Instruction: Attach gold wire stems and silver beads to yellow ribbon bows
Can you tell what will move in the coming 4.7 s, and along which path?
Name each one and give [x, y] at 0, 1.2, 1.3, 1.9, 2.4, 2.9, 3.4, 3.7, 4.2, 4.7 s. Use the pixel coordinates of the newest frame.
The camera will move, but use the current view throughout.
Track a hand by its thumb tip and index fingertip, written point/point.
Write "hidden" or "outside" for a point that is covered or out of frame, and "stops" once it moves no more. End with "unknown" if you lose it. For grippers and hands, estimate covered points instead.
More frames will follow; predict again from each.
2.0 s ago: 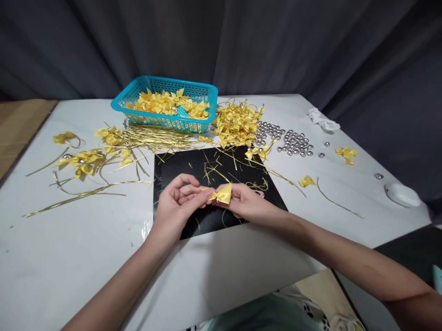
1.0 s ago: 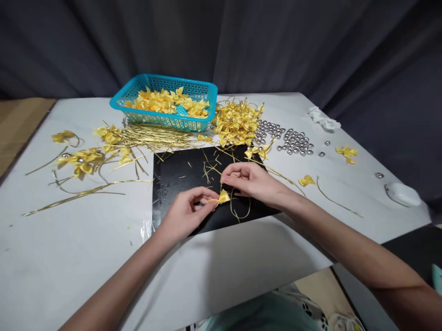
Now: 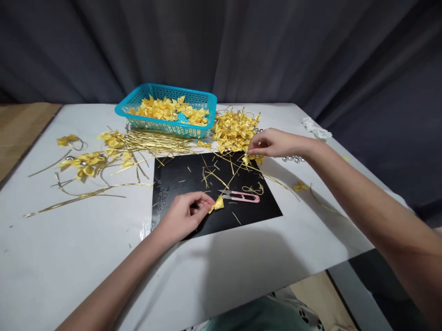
yellow ribbon bow: [218, 204] [203, 188] [203, 188] [203, 188] [203, 188] [203, 188] [203, 188] [203, 188] [202, 189] [198, 189]
gold wire stem: [235, 174] [190, 130] [183, 149] [200, 180] [205, 169] [204, 178] [206, 174] [209, 174] [205, 187] hidden
left hand: [213, 204]/[216, 207] [189, 173]/[188, 164] [191, 175]/[189, 163] [195, 174]/[192, 172] [193, 175]/[190, 165] [188, 186]/[193, 204] [198, 180]/[198, 179] [196, 179]/[192, 171] [201, 187]/[199, 201] [201, 189]/[201, 203]
right hand: [249, 154]/[251, 157] [189, 125]/[188, 135] [204, 142]/[203, 148] [209, 172]/[206, 174] [219, 160]/[211, 163] [219, 167]/[211, 159] [213, 174]/[206, 162] [217, 174]/[211, 171] [215, 180]/[206, 179] [213, 185]/[202, 184]

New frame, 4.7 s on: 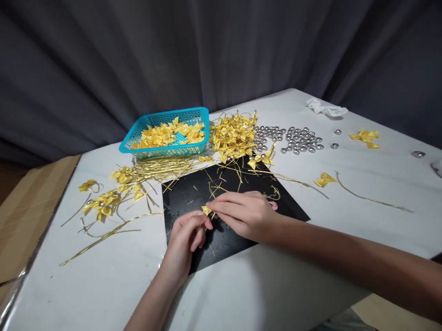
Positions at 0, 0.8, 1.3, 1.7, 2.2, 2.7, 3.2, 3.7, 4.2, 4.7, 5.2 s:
yellow ribbon bow: [207, 211] [206, 211] [206, 211] [206, 211] [206, 210] [206, 210] [209, 209] [209, 209] [213, 208] [213, 205] [215, 210]
gold wire stem: hidden hidden hidden hidden hidden [210, 221] [211, 218] [211, 218] [226, 207] [217, 225] [224, 220]
left hand: [207, 213]/[211, 229] [205, 211]/[213, 223] [207, 214]/[214, 228] [205, 214]/[212, 227] [206, 210]/[213, 225] [205, 210]/[212, 225] [208, 213]/[212, 231] [209, 213]/[213, 230] [204, 207]/[207, 201] [211, 212]/[212, 213] [213, 212]/[213, 211]
right hand: [218, 207]/[207, 208] [218, 211]/[210, 213] [218, 213]/[211, 215] [218, 212]/[211, 215] [217, 213]/[210, 216] [211, 210]/[208, 214] [208, 217]/[212, 220] [210, 216]/[212, 220] [229, 208]/[232, 210] [223, 220]/[224, 225] [230, 216]/[230, 222]

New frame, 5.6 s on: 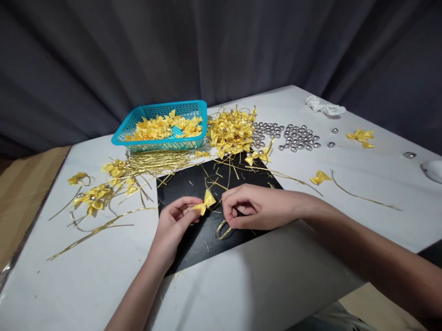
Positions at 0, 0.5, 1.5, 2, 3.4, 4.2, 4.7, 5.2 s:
yellow ribbon bow: [205, 203] [210, 205] [195, 203] [195, 199] [192, 205] [198, 207] [207, 209] [205, 211]
gold wire stem: [222, 230] [219, 229] [211, 212] [208, 219] [212, 205] [220, 223] [220, 218] [225, 191]
left hand: [205, 207]/[203, 202] [206, 206]/[205, 204] [204, 213]/[204, 198] [203, 202]/[202, 203] [197, 198]/[191, 201] [198, 202]/[188, 201] [206, 204]/[195, 200] [203, 205]/[192, 204]
right hand: [234, 224]/[235, 230] [230, 223]/[232, 229] [217, 210]/[221, 215] [221, 217]/[223, 223] [224, 213]/[231, 221] [231, 225]/[237, 230] [227, 212]/[230, 220] [239, 191]/[244, 195]

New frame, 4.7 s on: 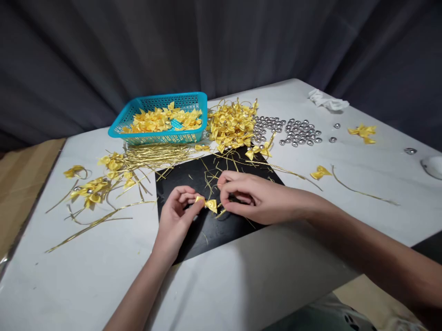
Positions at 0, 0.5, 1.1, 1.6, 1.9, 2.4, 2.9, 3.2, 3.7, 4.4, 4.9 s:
yellow ribbon bow: [207, 203] [205, 205] [205, 205] [208, 207] [208, 208] [210, 209] [209, 208] [210, 208] [208, 211] stops
gold wire stem: [220, 211] [225, 185] [229, 188] [212, 212] stops
left hand: [205, 198]/[194, 194] [203, 199]/[192, 197] [203, 200]/[191, 202] [210, 201]/[198, 201] [211, 203]/[202, 202] [214, 205]/[204, 204] [213, 205]/[204, 204] [213, 207]/[204, 206] [213, 208]/[203, 208] stops
right hand: [228, 206]/[230, 214] [239, 185]/[244, 189] [242, 182]/[249, 190] [218, 201]/[217, 205] [219, 202]/[218, 205] [220, 201]/[218, 206] [218, 203]/[218, 208] [218, 204]/[219, 209] [217, 205]/[215, 210] [217, 204]/[217, 208] [217, 205]/[219, 211]

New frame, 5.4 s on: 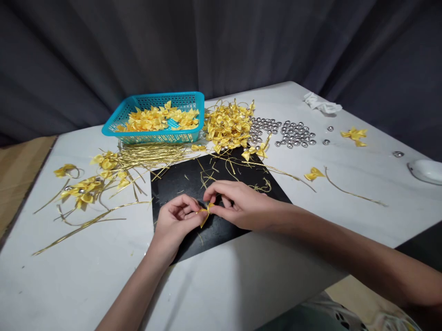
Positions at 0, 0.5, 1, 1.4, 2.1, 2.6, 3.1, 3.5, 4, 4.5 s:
yellow ribbon bow: [206, 214] [208, 216] [213, 222] [212, 219] [218, 221] [203, 207] [195, 200] [179, 188] [174, 185] [173, 186]
gold wire stem: [209, 208] [209, 212] [211, 215] [212, 214] [218, 211] [215, 197] [198, 208] [214, 214] [220, 210] [223, 211]
left hand: [213, 215]/[197, 213] [212, 215]/[198, 216] [210, 212]/[207, 223] [213, 214]/[211, 223] [213, 217]/[213, 227] [199, 206]/[199, 214] [197, 202]/[195, 210] [178, 191]/[176, 197] [175, 190]/[171, 194] [173, 189]/[170, 193]
right hand: [212, 209]/[208, 208] [211, 213]/[211, 213] [217, 216]/[216, 219] [220, 215]/[218, 219] [211, 202]/[204, 196] [219, 198]/[223, 208] [209, 215]/[212, 225] [263, 238]/[255, 253] [327, 264]/[332, 282] [321, 261]/[327, 265]

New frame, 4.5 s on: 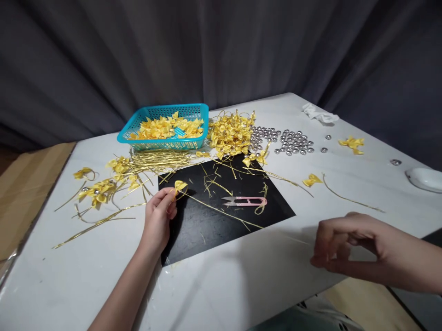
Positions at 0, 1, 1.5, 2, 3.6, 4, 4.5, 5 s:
yellow ribbon bow: [180, 188] [192, 193] [186, 189] [168, 182] [169, 183] [178, 186] [160, 181] [174, 186]
gold wire stem: [224, 212] [286, 194] [231, 212] [215, 211] [241, 202] [235, 212] [201, 203] [187, 225]
left hand: [180, 191]/[177, 194] [191, 194]/[189, 201] [184, 192]/[183, 197] [170, 187]/[166, 192] [169, 186]/[169, 192] [177, 188]/[178, 195] [163, 186]/[163, 191] [173, 188]/[173, 196]

